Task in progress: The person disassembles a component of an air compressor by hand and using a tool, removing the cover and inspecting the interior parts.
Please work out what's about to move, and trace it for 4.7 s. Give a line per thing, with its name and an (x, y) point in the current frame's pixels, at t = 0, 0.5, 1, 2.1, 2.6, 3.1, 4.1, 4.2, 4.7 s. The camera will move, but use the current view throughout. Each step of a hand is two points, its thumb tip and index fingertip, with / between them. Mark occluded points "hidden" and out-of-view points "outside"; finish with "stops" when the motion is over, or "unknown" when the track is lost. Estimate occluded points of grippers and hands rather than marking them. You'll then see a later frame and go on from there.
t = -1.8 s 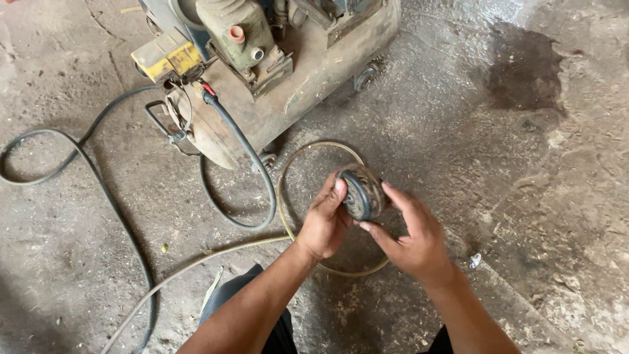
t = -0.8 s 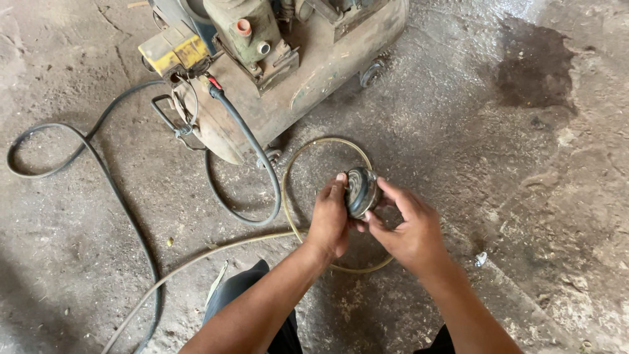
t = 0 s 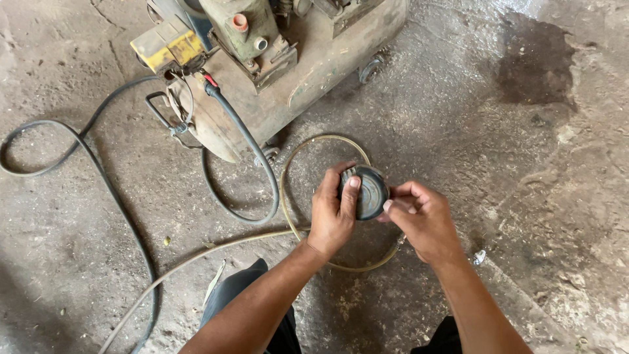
round black air filter cover: (367, 194) (367, 197) (366, 197) (358, 190) (363, 194) (357, 193) (346, 195) (337, 197) (342, 204)
left hand: (354, 179)/(351, 165) (359, 183)/(354, 166) (358, 184)/(354, 165) (349, 179)/(339, 160) (357, 188)/(347, 165) (344, 173)/(352, 165) (338, 175)/(350, 162) (329, 174)/(347, 163) (341, 183)/(354, 174)
right hand: (387, 208)/(384, 199) (387, 209)/(383, 202) (386, 206)/(382, 202) (380, 202)/(380, 198) (382, 208)/(385, 207) (385, 207)/(384, 210) (368, 219)/(374, 220) (366, 219)/(373, 218) (368, 215)/(376, 209)

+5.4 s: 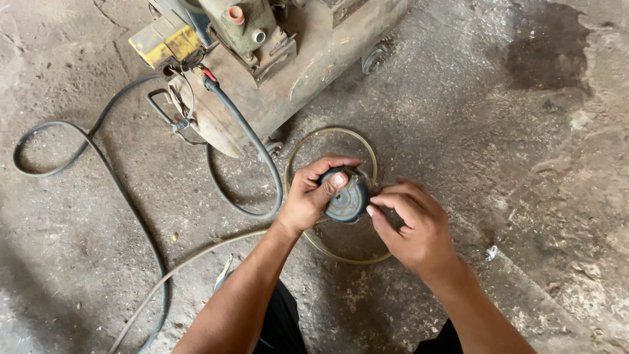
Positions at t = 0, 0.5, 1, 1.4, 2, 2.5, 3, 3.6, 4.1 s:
round black air filter cover: (346, 197) (350, 202) (343, 197) (344, 202) (338, 198) (337, 205) (338, 202) (344, 205) (332, 214)
black air filter base with threaded stem: hidden hidden hidden hidden hidden (354, 195) (355, 197) (353, 203) (351, 208)
long strip of clear tape: hidden hidden hidden hidden hidden (356, 212) (359, 206) (367, 205) (352, 226)
left hand: (345, 177)/(356, 164) (349, 184)/(360, 168) (341, 178)/(354, 165) (349, 185)/(354, 168) (346, 177)/(347, 169) (336, 178)/(348, 176) (342, 174)/(349, 173) (357, 192)/(355, 181) (333, 196)/(353, 191)
right hand: (369, 210)/(375, 202) (376, 212)/(385, 211) (369, 210)/(380, 200) (368, 212)/(374, 213) (360, 214)/(368, 213) (363, 222)/(368, 225) (371, 218)/(373, 215) (367, 218)/(373, 216) (364, 233)/(365, 238)

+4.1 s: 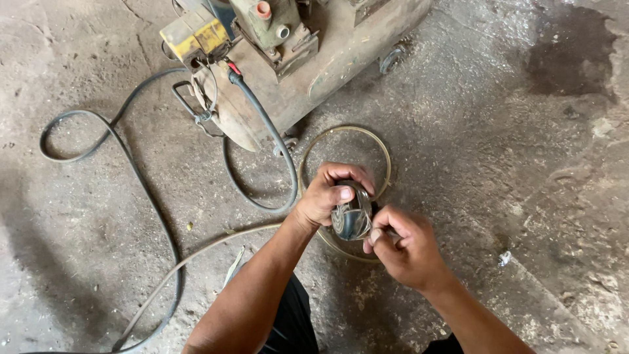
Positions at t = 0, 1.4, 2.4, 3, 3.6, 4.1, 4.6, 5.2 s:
round black air filter cover: (347, 213) (355, 220) (361, 225) (377, 218) (357, 259) (372, 201) (373, 185) (329, 169)
black air filter base with threaded stem: (367, 208) hidden hidden (390, 204) (372, 244) (386, 185) (393, 181) (341, 165)
long strip of clear tape: (366, 226) (377, 218) (385, 213) (395, 218) (404, 216) (411, 215) (413, 203) (364, 207)
left hand: (350, 195)/(368, 191) (368, 213)/(372, 200) (372, 210)/(374, 200) (391, 253)/(399, 195) (378, 270)/(366, 218) (393, 219)/(372, 175) (354, 162)/(363, 153) (311, 154)/(340, 154)
right hand: (378, 234)/(378, 239) (378, 225)/(380, 232) (400, 228)/(399, 233) (396, 220)/(402, 234) (421, 298)/(432, 292) (415, 209)/(410, 217) (427, 203)/(405, 204) (381, 237)/(390, 238)

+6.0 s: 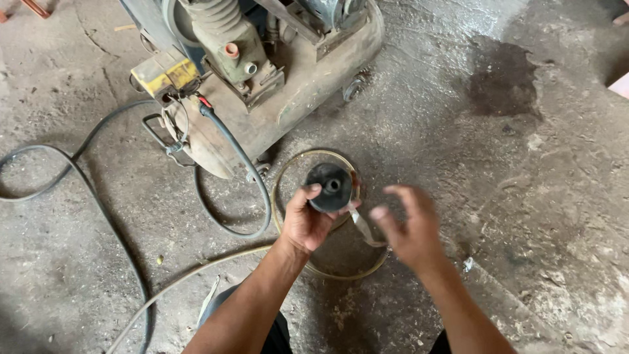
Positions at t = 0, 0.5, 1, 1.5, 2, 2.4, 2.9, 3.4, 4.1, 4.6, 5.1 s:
round black air filter cover: (329, 192) (340, 197) (332, 189) (357, 207) (308, 176) (314, 187) (342, 223) (361, 204) (372, 230) (402, 239) (395, 239)
black air filter base with threaded stem: (329, 187) (329, 195) (319, 187) (346, 202) (319, 181) (326, 195) (334, 213) (350, 199) (363, 225) (391, 235) (380, 234)
long strip of clear tape: (364, 228) (367, 218) (379, 205) (375, 223) (360, 214) (394, 197) (466, 190) hidden hidden outside outside
left hand: (319, 185)/(339, 171) (319, 175)/(332, 176) (307, 172)/(325, 172) (352, 193)/(356, 186) (293, 171)/(321, 168) (305, 166)/(338, 165) (338, 200)/(346, 204) (353, 198)/(362, 189) (377, 220)/(368, 208) (392, 224)/(397, 213) (380, 212)/(391, 223)
right hand: (377, 211)/(391, 191) (371, 222)/(363, 225) (372, 223)/(388, 190) (378, 209)/(376, 204) (385, 215)/(375, 216) (408, 190)/(403, 189) (499, 173)/(499, 176) (543, 291)/(539, 292) (509, 288)/(523, 281) outside outside

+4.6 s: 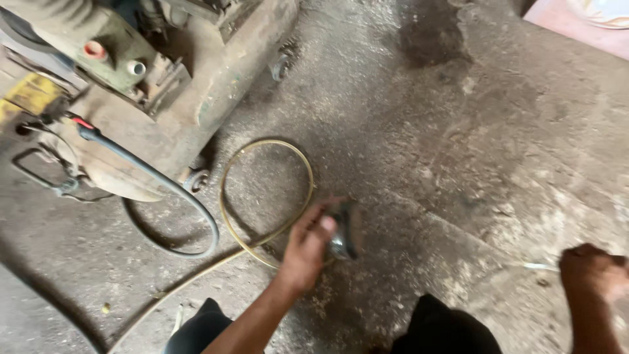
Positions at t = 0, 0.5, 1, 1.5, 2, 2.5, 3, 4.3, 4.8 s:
round black air filter cover: (345, 230) (340, 227) (351, 242) (352, 209) (321, 204) (319, 213) (328, 215) (386, 197) (410, 165)
black air filter base with threaded stem: (333, 229) (326, 227) (340, 237) (338, 205) (303, 204) (300, 215) (305, 223) (236, 192) (236, 213)
long strip of clear tape: (536, 265) (527, 272) (482, 254) (462, 251) stops
short strip of clear tape: hidden hidden hidden hidden hidden hidden hidden (294, 193) (382, 214)
left hand: (329, 221)/(335, 201) (317, 207)/(333, 211) (348, 233)/(345, 223) (330, 203)/(339, 183) (294, 208)/(309, 186) (292, 216)/(308, 192) (287, 191)/(312, 197) (212, 179)/(226, 171) (198, 188)/(245, 167)
right hand: (558, 270)/(555, 262) (564, 287)/(562, 278) (493, 248)/(496, 247) (351, 227)/(363, 188) (309, 221)/(317, 185) (309, 238)/(316, 192) (310, 238)/(323, 189) (404, 167)/(362, 177) (428, 134)/(392, 146)

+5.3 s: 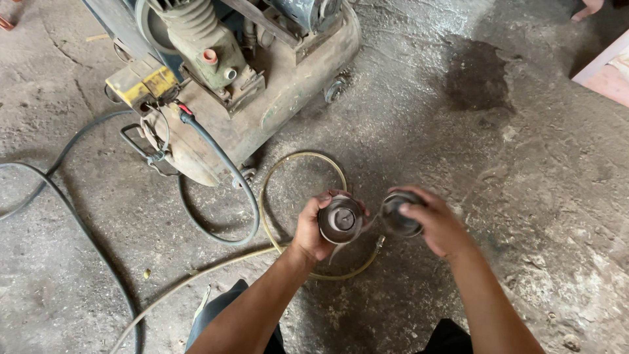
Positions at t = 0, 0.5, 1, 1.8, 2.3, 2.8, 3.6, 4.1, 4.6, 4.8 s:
round black air filter cover: (402, 213) (381, 275) (388, 278) (388, 280) (372, 262) (398, 282) (384, 310) (415, 292) (413, 271) (413, 271)
black air filter base with threaded stem: (340, 219) (329, 264) (352, 296) stops
short strip of clear tape: (358, 235) (346, 264) (365, 267) (396, 272) (488, 306) hidden hidden hidden hidden hidden
left hand: (331, 198)/(352, 195) (349, 266)/(330, 254) (347, 267)/(341, 249) (399, 304)/(394, 256) (395, 272)/(374, 251) (364, 284)/(359, 278) (339, 311)/(354, 281) (356, 276)/(350, 282) (346, 290)/(349, 260) (349, 287)/(351, 259)
right hand: (401, 209)/(395, 198) (387, 266)/(387, 259) (379, 291)/(384, 273) (399, 272)/(395, 269) (490, 311)/(488, 309) outside (371, 342)/(377, 293) (409, 306)/(422, 289) (407, 281)/(415, 269) (409, 276)/(417, 263)

